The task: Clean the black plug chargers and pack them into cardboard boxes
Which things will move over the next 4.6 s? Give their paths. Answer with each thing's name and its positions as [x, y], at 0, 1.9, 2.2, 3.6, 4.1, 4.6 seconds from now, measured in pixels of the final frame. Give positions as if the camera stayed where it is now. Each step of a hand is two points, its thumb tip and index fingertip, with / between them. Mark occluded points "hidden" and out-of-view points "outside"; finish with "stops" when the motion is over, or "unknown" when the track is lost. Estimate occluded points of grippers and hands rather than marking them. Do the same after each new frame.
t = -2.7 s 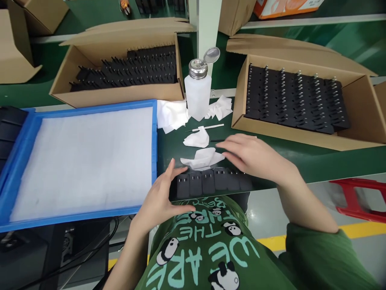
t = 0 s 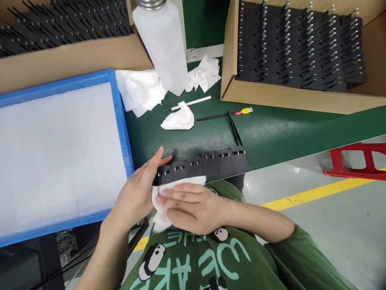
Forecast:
white wiping cloth: [169, 201] [181, 141] [187, 135] stops
black plug charger: [195, 169] [107, 156] [146, 144] outside outside hidden
black plug charger: [180, 172] [120, 179] hidden [308, 98] [312, 95] outside
black plug charger: [166, 175] [137, 196] hidden [324, 117] [331, 113] outside
left hand: [172, 183]/[162, 147] [63, 154]/[117, 151] [97, 150]/[125, 143] [328, 86]/[316, 104] [353, 83]/[311, 99] outside/[375, 118]
right hand: [174, 215]/[170, 214] [171, 186]/[136, 157] [105, 194]/[47, 160] outside [364, 22]/[369, 7] outside/[377, 102]

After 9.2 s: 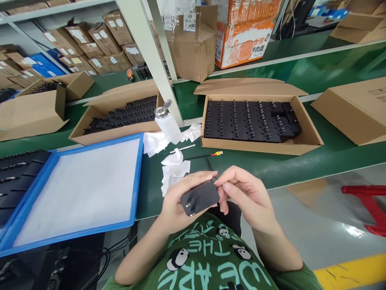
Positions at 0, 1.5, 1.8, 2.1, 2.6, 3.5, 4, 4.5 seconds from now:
black plug charger: [200, 198] [193, 190] [196, 188] [205, 186] [229, 182] [285, 104] hidden hidden
left hand: [217, 206]/[214, 176] [209, 199]/[204, 170] [213, 197]/[208, 166] [219, 195]/[217, 166] [234, 189]/[236, 156] unknown
right hand: [223, 181]/[217, 187] [231, 208]/[212, 207] [262, 189]/[265, 188] [260, 197]/[271, 167] [249, 174]/[244, 164] [280, 91]/[279, 95] [270, 138]/[265, 129] [209, 197]/[209, 171]

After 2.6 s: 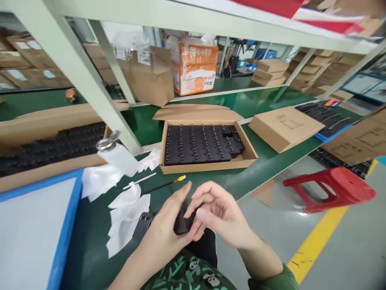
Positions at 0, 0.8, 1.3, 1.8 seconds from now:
black plug charger: [184, 221] [231, 129] hidden hidden
right hand: [197, 211]/[195, 198] [225, 119]/[226, 122] [220, 162]/[215, 154] [173, 237]/[171, 205]

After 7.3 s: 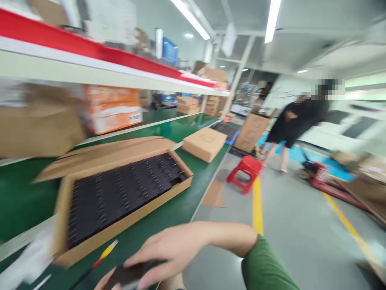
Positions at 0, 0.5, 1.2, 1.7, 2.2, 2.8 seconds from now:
black plug charger: hidden outside outside outside [119, 286] [147, 241]
black plug charger: [130, 275] [167, 226] [178, 178] [177, 178] [173, 174] [166, 218]
right hand: [144, 276]/[134, 257] [172, 234]/[160, 219] [177, 179]/[177, 174] [183, 179]/[179, 177] [175, 173]/[172, 172] [172, 215]/[168, 212]

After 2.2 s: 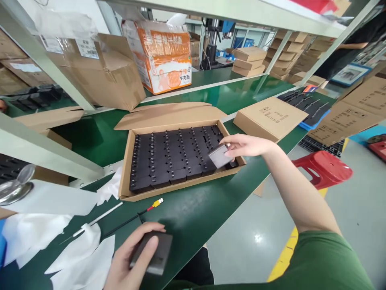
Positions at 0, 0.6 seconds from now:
black plug charger: [156, 265] [185, 232]
black plug charger: [221, 156] [208, 216]
right hand: [224, 157]/[219, 153] [217, 218]/[212, 210]

